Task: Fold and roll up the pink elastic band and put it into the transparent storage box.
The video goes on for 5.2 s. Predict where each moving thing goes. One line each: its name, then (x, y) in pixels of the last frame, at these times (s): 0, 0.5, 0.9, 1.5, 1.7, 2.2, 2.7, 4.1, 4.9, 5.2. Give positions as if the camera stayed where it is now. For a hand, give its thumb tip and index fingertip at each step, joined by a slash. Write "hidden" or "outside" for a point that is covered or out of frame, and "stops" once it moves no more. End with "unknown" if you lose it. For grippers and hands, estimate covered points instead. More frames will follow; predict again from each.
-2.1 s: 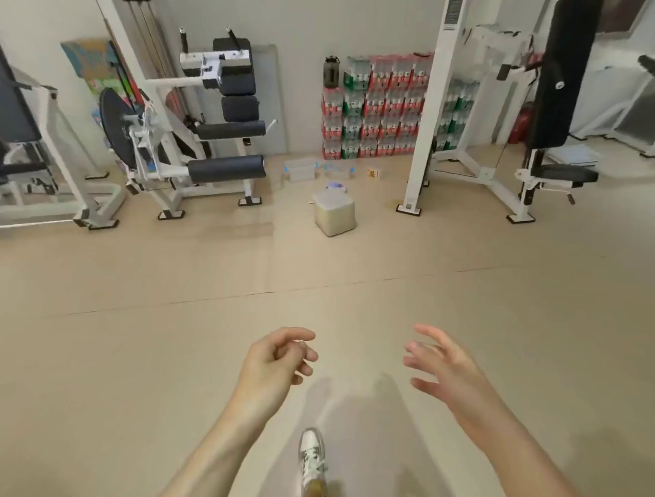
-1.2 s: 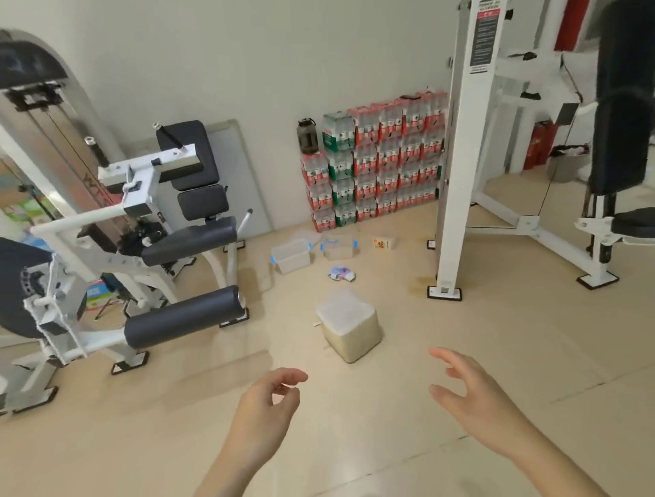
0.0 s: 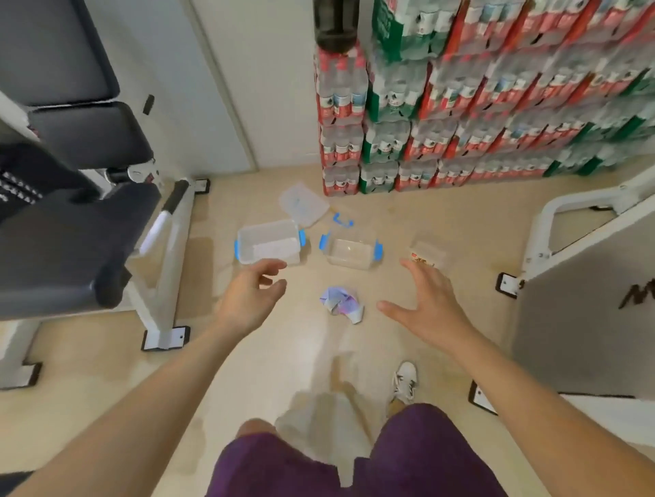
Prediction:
pink elastic band: (343, 308) (343, 308) (343, 308) (345, 276) (346, 260) (346, 270) (338, 273) (352, 267) (365, 255) (327, 257)
lavender-blue elastic band: (339, 299) (339, 299) (342, 295) (340, 263) (344, 242) (363, 262) (354, 269) (345, 279) (353, 260) (344, 266)
pale gray-green elastic band: (355, 316) (355, 316) (353, 315) (328, 264) (321, 255) (346, 252) (360, 277) (398, 282) (378, 298) (378, 298)
left hand: (283, 279)/(286, 264) (318, 262)/(313, 248) (340, 299)/(336, 281) (330, 262)/(330, 261) (328, 238)/(331, 240) (327, 254)/(338, 246) (355, 263)/(350, 259) (347, 262)/(353, 262) (350, 244)/(357, 241) (345, 263)/(340, 254)
right hand: (379, 303)/(401, 260) (355, 262)/(368, 251) (345, 294)/(355, 282) (343, 258)/(343, 261) (346, 239)/(350, 246) (360, 244)/(357, 248) (364, 249)/(360, 253) (408, 265)/(406, 261) (349, 240)/(346, 238) (348, 253)/(345, 244)

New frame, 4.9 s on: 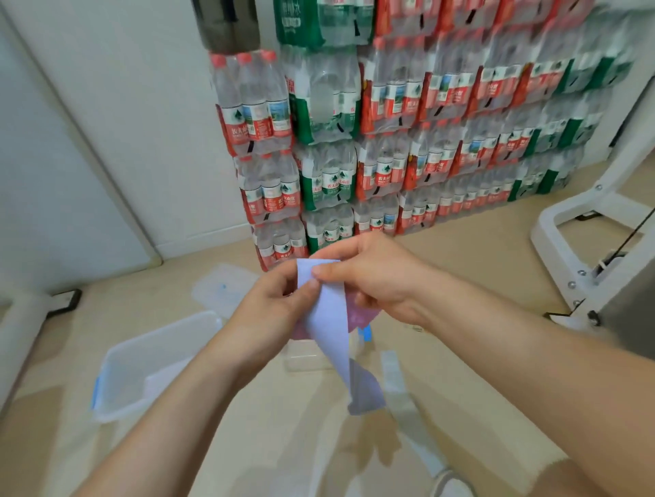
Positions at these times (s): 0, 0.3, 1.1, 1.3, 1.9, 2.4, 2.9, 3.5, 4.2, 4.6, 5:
pink elastic band: (356, 313) (272, 342) (200, 445) (200, 464) outside outside outside outside outside outside (137, 466)
lavender-blue elastic band: (334, 330) (315, 351) (299, 357) (287, 369) (288, 355) (311, 376) (313, 418) (313, 441) stops
left hand: (317, 279)/(334, 269) (317, 329)/(298, 310) (179, 455)/(180, 450) (180, 433)/(189, 417) (287, 334)/(297, 315) (301, 361)/(299, 369) (307, 477)/(308, 452) (182, 382)/(206, 370) outside outside (109, 461)/(122, 439)
right hand: (313, 271)/(305, 269) (319, 305)/(305, 289) (316, 322)/(304, 311) (298, 324)/(285, 312) (335, 296)/(304, 288) (349, 342)/(336, 339) (344, 463)/(341, 455) (266, 409)/(249, 415) outside/(227, 487) outside/(197, 484) (124, 469)/(134, 459)

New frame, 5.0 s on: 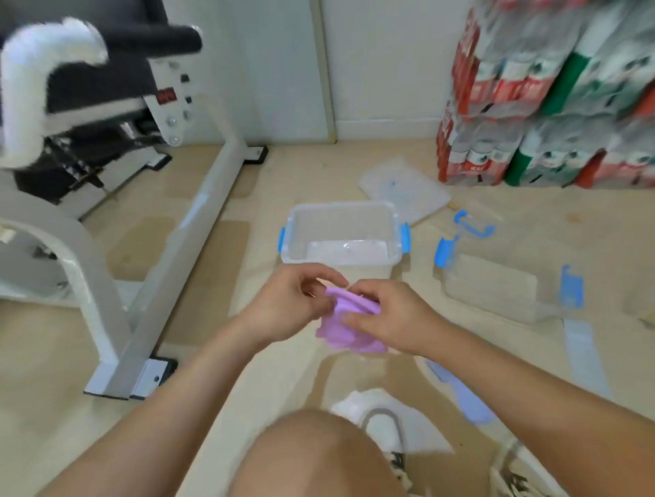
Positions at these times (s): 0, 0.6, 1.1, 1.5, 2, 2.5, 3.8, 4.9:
pink elastic band: (348, 321) (470, 182) (478, 148) (539, 187) (522, 225) (594, 391) (517, 166) (568, 228)
left hand: (330, 305)/(347, 292) (352, 135)/(362, 89) (343, 183)/(365, 160) (492, 274)/(427, 291) (406, 217)/(379, 233) (528, 277)/(493, 218) (505, 74)/(489, 49) (571, 223)/(574, 233)
right hand: (341, 318)/(349, 314) (594, 178)/(538, 151) (650, 65)/(590, 86) outside/(637, 87) (602, 136)/(560, 148) (563, 228)/(507, 144) (500, 143)/(481, 144) outside

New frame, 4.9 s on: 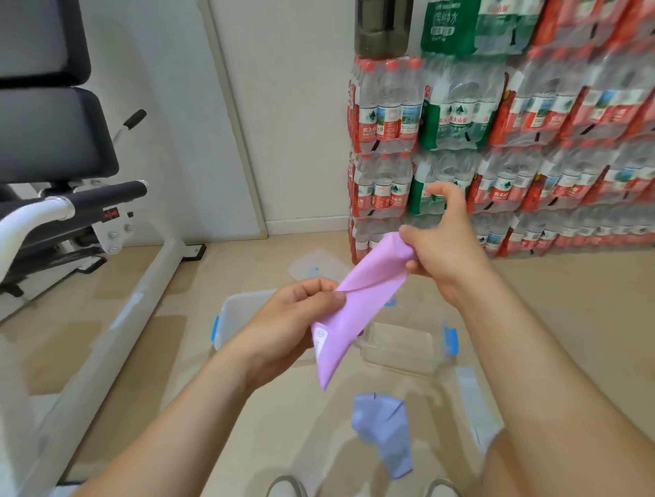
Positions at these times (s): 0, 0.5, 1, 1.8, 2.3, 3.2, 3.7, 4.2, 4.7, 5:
pink elastic band: (358, 302) (353, 265) (327, 252) (314, 249) (362, 296) (295, 301) (307, 350) (302, 305) (317, 323) (300, 276)
left hand: (345, 301)/(349, 306) (287, 325)/(295, 252) (227, 271)/(237, 243) (217, 257)/(218, 230) (307, 353)/(299, 309) (283, 254)/(283, 238) (293, 257)/(289, 250) (306, 268)/(306, 247) (304, 266)/(309, 262) (292, 254)/(294, 251)
right hand: (409, 229)/(418, 196) (449, 237)/(424, 218) (419, 210)/(393, 198) (413, 230)/(396, 216) (364, 246)/(347, 186) (302, 264)/(290, 264) (297, 257)/(286, 262) (308, 249)/(298, 254) (294, 268)/(282, 268) (310, 253)/(295, 250)

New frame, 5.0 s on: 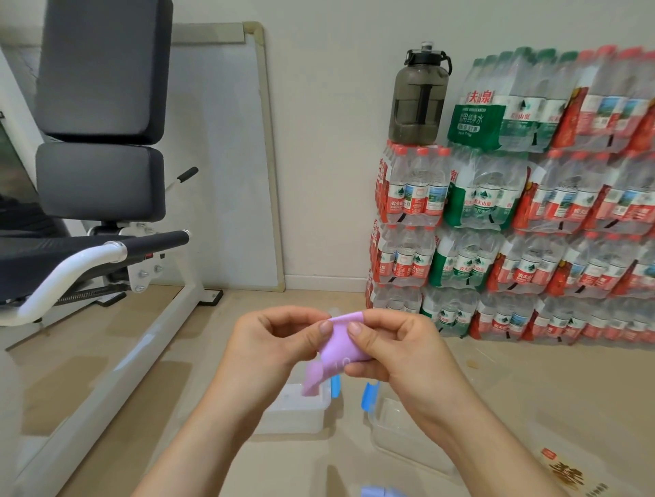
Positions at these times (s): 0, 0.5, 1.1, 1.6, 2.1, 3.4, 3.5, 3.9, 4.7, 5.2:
pink elastic band: (336, 350) (350, 417) (337, 404) (342, 414) (331, 426) (337, 396) (334, 387) (340, 419) (342, 414) (325, 376)
left hand: (331, 326)/(333, 324) (325, 334)/(335, 330) (333, 337)/(335, 334) (336, 348)/(334, 346) (332, 349)/(330, 337) (332, 336)/(330, 333) (330, 337)/(326, 328) (329, 336)/(325, 320) (330, 334)/(326, 316) (325, 340)/(327, 319)
right hand: (347, 327)/(333, 322) (347, 334)/(333, 325) (338, 334)/(332, 328) (343, 343)/(333, 340) (340, 346)/(336, 333) (346, 336)/(344, 322) (345, 331)/(339, 325) (345, 329)/(345, 324) (347, 325)/(347, 317) (353, 325)/(354, 317)

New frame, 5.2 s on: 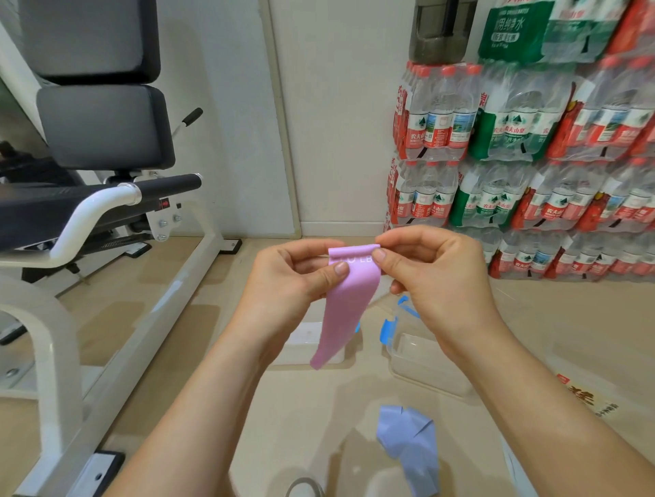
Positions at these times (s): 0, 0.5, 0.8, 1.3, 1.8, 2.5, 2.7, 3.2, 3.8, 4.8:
pink elastic band: (346, 302) (380, 319) (351, 310) (357, 331) (357, 322) (350, 305) (355, 325) (354, 308) stops
left hand: (345, 269)/(346, 249) (346, 259)/(350, 254) (348, 265)/(343, 255) (347, 269)/(344, 257) (352, 257)/(349, 254) (345, 256)/(345, 245) (348, 263)/(349, 250) (352, 251)/(353, 248) (353, 251)/(357, 251) (350, 258)/(346, 248)
right hand: (373, 253)/(375, 243) (369, 250)/(370, 238) (367, 257)/(363, 239) (366, 258)/(354, 254) (365, 256)/(358, 243) (354, 258)/(324, 250) (359, 254)/(335, 243) (358, 254)/(343, 255) (366, 257)/(358, 244) (372, 255)/(363, 246)

